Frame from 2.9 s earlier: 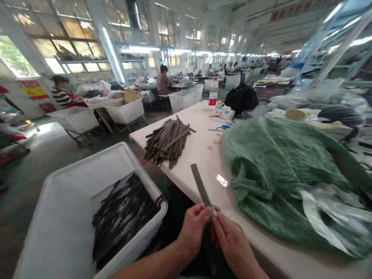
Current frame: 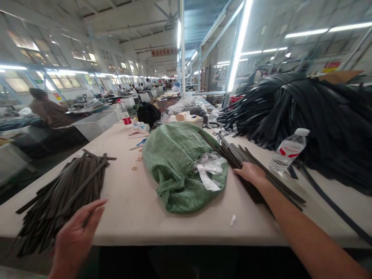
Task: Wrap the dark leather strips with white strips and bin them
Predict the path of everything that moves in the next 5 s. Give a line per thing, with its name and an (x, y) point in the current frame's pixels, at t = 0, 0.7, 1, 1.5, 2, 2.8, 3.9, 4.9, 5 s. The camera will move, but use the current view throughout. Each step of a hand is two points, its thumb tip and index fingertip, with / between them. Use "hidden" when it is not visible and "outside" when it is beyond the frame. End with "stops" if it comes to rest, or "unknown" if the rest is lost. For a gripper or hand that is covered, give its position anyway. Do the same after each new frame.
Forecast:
bunch of dark leather strips: (243, 169) (275, 157) (248, 195) (215, 193) (264, 225) (267, 240) (234, 225) (203, 226) (198, 225)
dark leather strip: hidden hidden hidden hidden (243, 214) (248, 225) (217, 217) (188, 224) (185, 219)
translucent white strip: (208, 178) (205, 184) (198, 183) (200, 214) (200, 179) (207, 186) (200, 194) (181, 211) (182, 211)
right hand: (235, 169)/(241, 169) (268, 155)/(267, 153) (232, 179)/(231, 187) (205, 199)/(205, 195) (258, 227)/(255, 244) (263, 248)/(258, 250) (225, 231)/(223, 238) (194, 232)/(197, 243) (190, 231)/(192, 239)

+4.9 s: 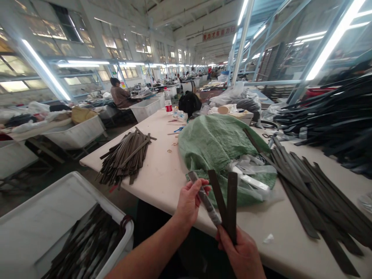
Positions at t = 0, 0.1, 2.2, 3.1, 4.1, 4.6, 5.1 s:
bunch of dark leather strips: (229, 225) (224, 221) (368, 245) (359, 189) (255, 224) (266, 213) (281, 223)
translucent white strip: hidden hidden hidden (249, 179) (235, 210) (242, 210) (244, 205)
left hand: (202, 184)/(205, 185) (206, 191)/(209, 196) outside (250, 195)/(254, 192) (232, 213)/(236, 216) (238, 213)/(240, 219) (252, 223)/(241, 227)
right hand: (218, 225)/(219, 236) (214, 222)/(214, 230) (344, 235)/(340, 252) (320, 172)/(318, 181) (238, 206)/(242, 214) (248, 205)/(249, 210) (261, 210)/(263, 219)

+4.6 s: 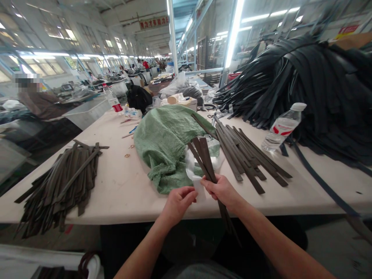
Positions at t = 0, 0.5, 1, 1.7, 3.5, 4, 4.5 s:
bunch of dark leather strips: (213, 180) (223, 183) (257, 220) (235, 218) hidden hidden hidden
dark leather strip: hidden hidden (240, 212) (222, 214) hidden outside outside
translucent white strip: (198, 186) (198, 181) (195, 178) (197, 175) hidden outside hidden
left hand: (195, 190)/(198, 194) (205, 193)/(200, 200) (196, 178)/(198, 181) (206, 188)/(206, 193) unknown
right hand: (200, 180)/(203, 183) (210, 179)/(213, 185) (245, 220)/(243, 233) (225, 219)/(223, 229) unknown

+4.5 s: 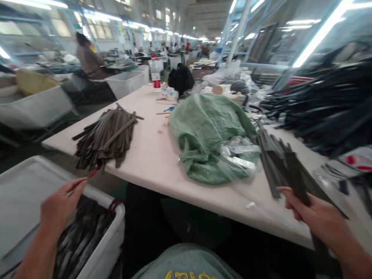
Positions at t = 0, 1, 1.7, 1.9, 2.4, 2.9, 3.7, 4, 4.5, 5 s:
bunch of dark leather strips: hidden (240, 184) (250, 173) (245, 159) (235, 152) (268, 182) (260, 218) (258, 223) (260, 222) (250, 222)
translucent white strip: hidden (231, 185) (241, 183) (240, 172) (224, 160) (215, 165) (217, 163) (218, 164) (217, 165) (218, 168)
left hand: (85, 182)/(86, 182) (222, 196)/(222, 202) (244, 212)/(237, 194) (253, 209)/(248, 206) (241, 199)/(237, 197) (224, 175)/(221, 179) (220, 167)/(223, 171) (224, 170)/(224, 172) (222, 172)/(221, 174) (230, 181)/(227, 182)

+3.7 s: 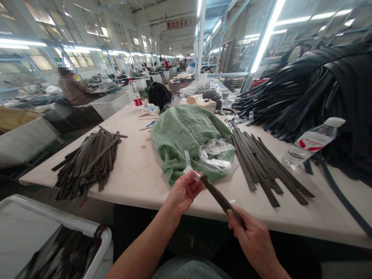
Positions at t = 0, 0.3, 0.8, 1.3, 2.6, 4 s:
bunch of dark leather strips: (231, 211) (231, 216) (232, 214) (224, 217) (213, 213) hidden
dark leather strip: hidden hidden hidden (217, 208) (203, 202) (116, 198)
translucent white strip: (189, 167) (189, 168) (190, 169) (191, 171) (197, 195) (108, 187)
left hand: (192, 171)/(195, 173) (195, 173)/(196, 174) (194, 175)/(195, 176) (200, 181)/(201, 183) (188, 175)/(191, 173) (107, 192)/(122, 188)
right hand: (227, 213)/(227, 219) (227, 212)/(223, 212) (230, 215)/(226, 211) (217, 213)/(216, 222) (205, 210)/(201, 215) unknown

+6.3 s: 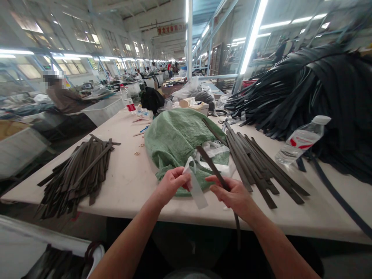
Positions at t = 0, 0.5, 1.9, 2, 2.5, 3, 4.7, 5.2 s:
bunch of dark leather strips: (226, 186) (204, 179) (213, 214) (212, 220) (205, 211) (201, 207) hidden hidden
translucent white strip: (193, 180) (192, 182) (198, 177) (185, 173) (190, 183) (193, 198) hidden hidden
left hand: (191, 174)/(190, 183) (198, 194)/(200, 199) (199, 182)/(201, 183) (191, 180)/(193, 180) (193, 188)/(197, 187) (189, 190)/(194, 189) unknown
right hand: (210, 185)/(206, 181) (192, 179)/(195, 184) (210, 214)/(204, 221) (212, 221)/(207, 227) (206, 213)/(203, 224) (200, 212)/(197, 220) unknown

